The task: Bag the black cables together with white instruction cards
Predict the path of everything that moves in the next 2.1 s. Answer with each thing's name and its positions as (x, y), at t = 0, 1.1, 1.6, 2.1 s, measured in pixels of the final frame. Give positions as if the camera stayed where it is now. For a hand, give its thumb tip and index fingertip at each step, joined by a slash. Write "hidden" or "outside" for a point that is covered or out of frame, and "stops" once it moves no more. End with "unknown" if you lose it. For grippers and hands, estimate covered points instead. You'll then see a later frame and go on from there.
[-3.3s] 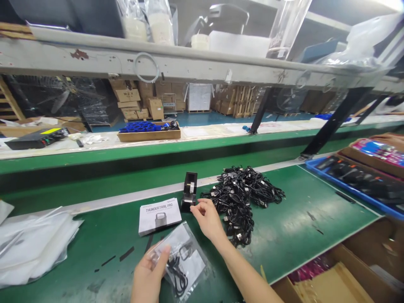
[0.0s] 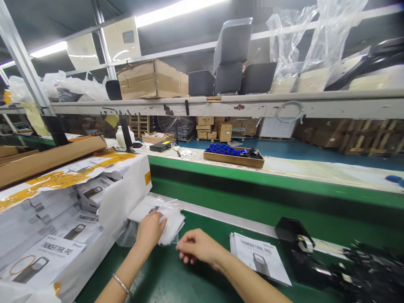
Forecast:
stack of clear plastic bags: (161, 215) (181, 218) (211, 274) (238, 274)
left hand: (166, 220)/(163, 216) (174, 228)/(170, 209) (207, 257)/(208, 272) (230, 264)/(231, 260)
right hand: (179, 246)/(177, 252) (191, 218)/(192, 217) (248, 237)/(216, 239) outside/(245, 295)

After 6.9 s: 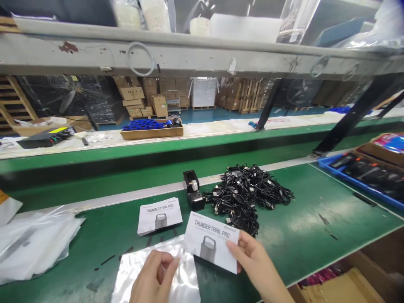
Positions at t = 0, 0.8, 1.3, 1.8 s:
white instruction card: (211, 242) (218, 274) (216, 263) (218, 259)
left hand: (184, 260)/(179, 269) (188, 268)/(187, 273) unknown
right hand: (222, 241)/(219, 239) (231, 271)/(231, 277) (228, 262)/(226, 266) (229, 258)/(225, 259)

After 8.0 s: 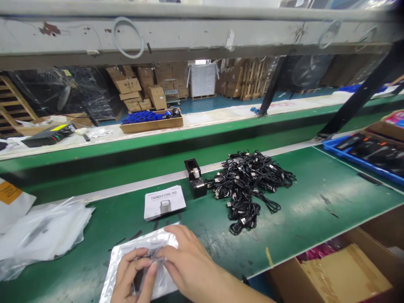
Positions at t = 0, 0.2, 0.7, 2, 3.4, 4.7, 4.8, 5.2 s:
white instruction card: (144, 266) (140, 266) (96, 277) (159, 288) (166, 277) (182, 255) (184, 254) (187, 252)
clear plastic bag: (148, 263) (146, 266) (102, 274) (157, 276) (167, 267) (182, 251) (183, 249) (184, 244)
coiled black cable: hidden (138, 275) hidden outside (160, 283) (175, 263) (177, 262) (181, 263)
right hand: (171, 263)/(161, 255) (164, 255)/(163, 246) (111, 259)/(115, 252) (183, 264)/(187, 250) (187, 252)/(182, 234) (196, 230)/(185, 211) (192, 236)/(189, 222) (193, 220)/(187, 227)

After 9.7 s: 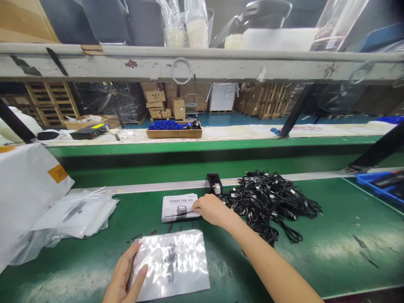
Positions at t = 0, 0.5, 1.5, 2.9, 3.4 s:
white instruction card: (187, 225) (198, 253) (235, 248) (232, 278) (227, 270)
left hand: (140, 263)/(138, 244) (181, 247)/(183, 247) (200, 253)/(200, 262) (200, 262)/(199, 258) (201, 264)/(200, 262)

